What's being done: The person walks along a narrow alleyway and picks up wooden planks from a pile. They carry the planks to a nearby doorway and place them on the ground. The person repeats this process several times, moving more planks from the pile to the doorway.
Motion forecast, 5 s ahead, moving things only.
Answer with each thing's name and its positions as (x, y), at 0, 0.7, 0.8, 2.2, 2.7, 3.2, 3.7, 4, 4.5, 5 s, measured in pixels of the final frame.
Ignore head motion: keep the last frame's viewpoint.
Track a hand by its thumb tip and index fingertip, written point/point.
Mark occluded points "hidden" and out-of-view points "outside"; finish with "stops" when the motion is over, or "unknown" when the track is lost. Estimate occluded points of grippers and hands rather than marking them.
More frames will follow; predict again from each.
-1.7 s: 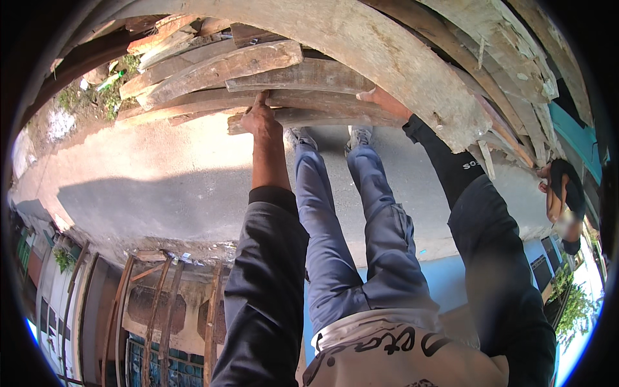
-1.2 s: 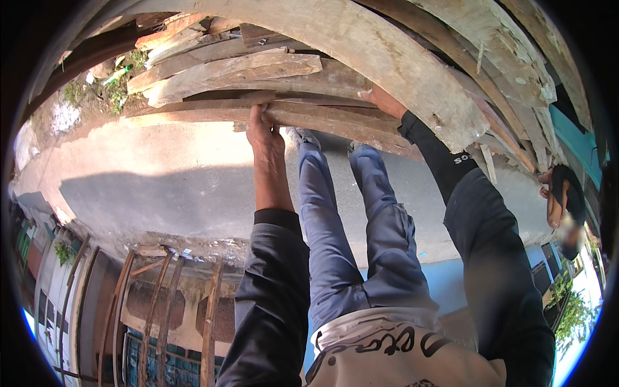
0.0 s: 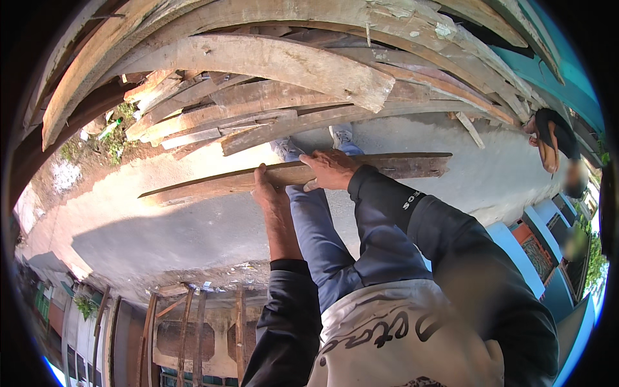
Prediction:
dark brown wooden plank: (300, 174) (288, 170) (289, 169) (367, 218) (373, 229) (391, 249) (413, 266) (418, 268) (404, 278) (376, 261)
long light brown wooden plank: (280, 101) (280, 101) (280, 101) (259, 107) (253, 113) (246, 133) (324, 249) (488, 361) (547, 308) (556, 251)
left hand: (259, 167)/(263, 166) (234, 184)/(252, 170) (232, 184)/(248, 171) (161, 138)/(154, 137) (137, 148)/(145, 141) (114, 192)/(126, 175) (119, 349)/(116, 309) unknown
right hand: (307, 186)/(305, 157) (323, 185)/(321, 156) (326, 184)/(324, 155) (400, 262)/(406, 234) (411, 279)/(418, 256) (417, 294)/(424, 276) (418, 289)/(425, 275) (417, 284)/(419, 277) (399, 287)/(398, 285) (361, 276)/(359, 274)

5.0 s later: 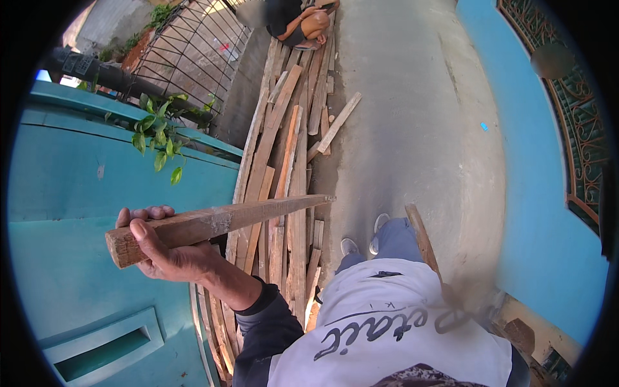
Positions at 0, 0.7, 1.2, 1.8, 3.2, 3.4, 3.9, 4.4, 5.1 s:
dark brown wooden plank: (432, 266) (459, 192) (440, 162) (439, 128) (425, 30) (422, 16) outside outside outside
long light brown wooden plank: (253, 212) (350, 33) outside outside outside outside outside outside outside
left hand: (133, 224)/(124, 211) (305, 13)/(291, 23) outside outside outside outside outside outside outside
right hand: (434, 289)/(436, 286) (460, 201)/(465, 204) (437, 166)/(441, 176) (439, 135)/(446, 141) (428, 34)/(431, 36) (422, 15)/(427, 20) outside outside outside

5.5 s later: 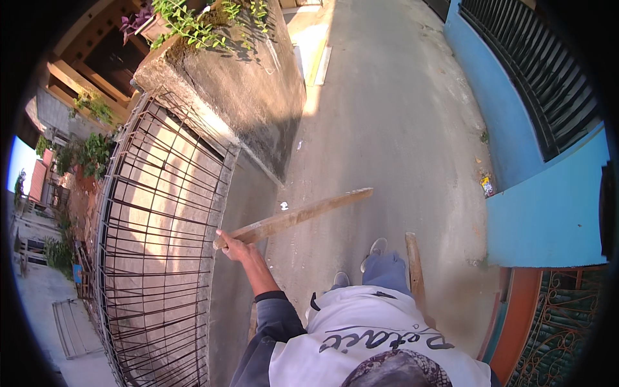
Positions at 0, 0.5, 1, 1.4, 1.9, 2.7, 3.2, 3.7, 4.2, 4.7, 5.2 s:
dark brown wooden plank: (418, 295) (443, 206) (421, 118) (425, 113) (407, 54) (385, 27) (372, 13) (369, 17) (368, 22) (362, 26) (352, 34)
long light brown wooden plank: (298, 215) (315, 141) (325, 96) (331, 77) (329, 52) (323, 35) (327, 38) (333, 53) (328, 58) stops
left hand: (218, 230)/(223, 236) (250, 140)/(250, 157) (267, 94)/(270, 107) (282, 75)/(284, 87) (296, 52)/(298, 66) (302, 35)/(307, 46) (318, 41)/(325, 51) (324, 64)/(331, 69) (328, 69)/(334, 77) (343, 56)/(345, 62) (351, 50)/(352, 55)
right hand: (420, 310)/(423, 312) (446, 215)/(452, 220) (425, 127)/(431, 132) (428, 120)/(431, 122) (412, 55)/(418, 59) (388, 26)/(393, 29) (375, 11)/(378, 13) (374, 13)/(376, 14) (373, 17)/(375, 18) (366, 19)/(367, 21) (358, 26)/(355, 28)

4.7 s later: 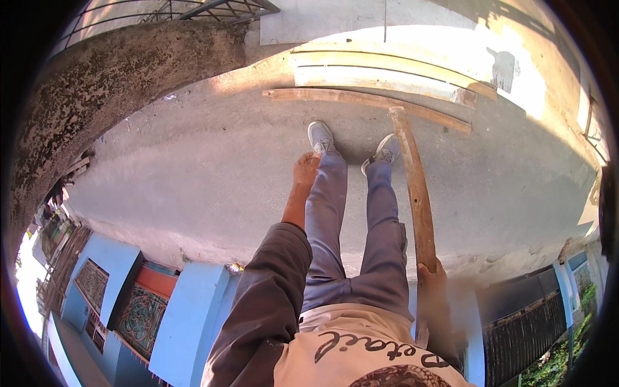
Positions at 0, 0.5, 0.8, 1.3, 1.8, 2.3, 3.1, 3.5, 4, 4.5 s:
dark brown wooden plank: (424, 235) (405, 201) (386, 168) (363, 156) (357, 143) (351, 141) (353, 134) (353, 133) (348, 132) (342, 139)
long light brown wooden plank: (368, 100) (368, 100) (368, 100) (368, 100) (368, 100) (367, 97) (369, 80) (369, 60) stops
white painted wooden plank: (383, 80) (383, 80) (383, 80) (383, 80) (383, 80) (383, 80) (383, 80) (383, 80) (374, 80) (373, 114)
left hand: (319, 156)/(313, 153) (319, 188)/(313, 182) (324, 200)/(317, 194) (325, 168)/(319, 168) (334, 125)/(331, 132) (334, 126)/(326, 134) (335, 123)/(326, 136) (335, 121)/(325, 135) (333, 122)/(325, 132) (327, 127)/(316, 138)
right hand: (422, 266)/(431, 258) (415, 231)/(427, 215) (402, 192)/(409, 174) (381, 172)/(383, 154) (380, 158)/(380, 140) (385, 111)/(388, 99) (392, 90)/(388, 77) (383, 79)/(380, 65) (383, 83)/(377, 70) (380, 114)/(373, 102)

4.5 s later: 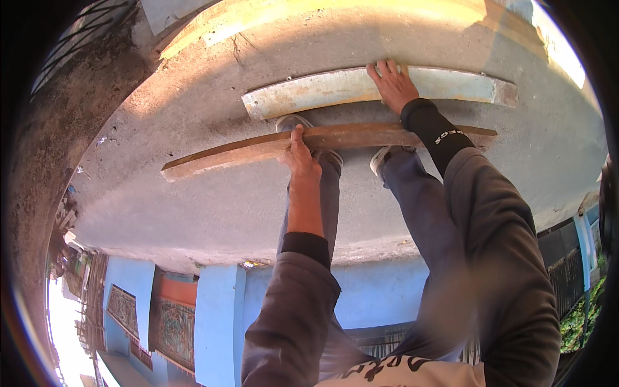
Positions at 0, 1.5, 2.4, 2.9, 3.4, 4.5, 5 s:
dark brown wooden plank: (331, 137) (346, 128) (343, 125) (361, 74) (359, 55) (377, 53) (381, 54)
white painted wooden plank: (375, 84) (378, 89) (387, 83) stops
left hand: (301, 127)/(291, 142) (306, 116)/(293, 132) (309, 113)/(301, 123) (321, 59)/(319, 77) (384, 127)/(339, 109) (399, 182)/(377, 156) (401, 178)/(377, 155)
right hand: (387, 84)/(372, 65) (399, 88)/(376, 66) (410, 87)/(394, 62) (406, 79)/(398, 59) (403, 64)/(394, 43) (415, 54)/(405, 42) (420, 60)/(415, 47)

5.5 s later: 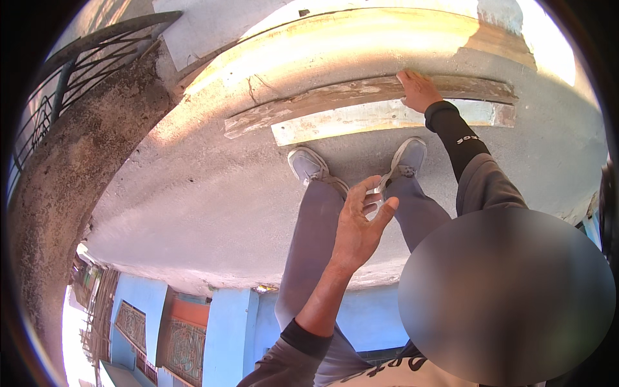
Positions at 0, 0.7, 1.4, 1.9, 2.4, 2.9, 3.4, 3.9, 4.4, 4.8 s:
dark brown wooden plank: (363, 91) (360, 91) (351, 92) (353, 93) (346, 91) (340, 91) (348, 90) (356, 89) (358, 89) (390, 93)
left hand: (397, 201)/(377, 181) (392, 198)/(375, 178) (355, 183)/(340, 169) (309, 174)/(302, 166) (321, 173)/(316, 165) (323, 173)/(319, 167) (315, 173)/(314, 166) (313, 175)/(314, 168) (321, 177)/(316, 169) (330, 257)/(326, 243)
right hand: (406, 98)/(400, 76) (409, 92)/(396, 72) (412, 94)/(396, 71) (413, 92)/(398, 74) (396, 87)/(385, 70) (383, 88)/(369, 72) (386, 87)/(372, 69) (378, 88)/(367, 74) (371, 87)/(363, 75) (421, 221)/(427, 194)

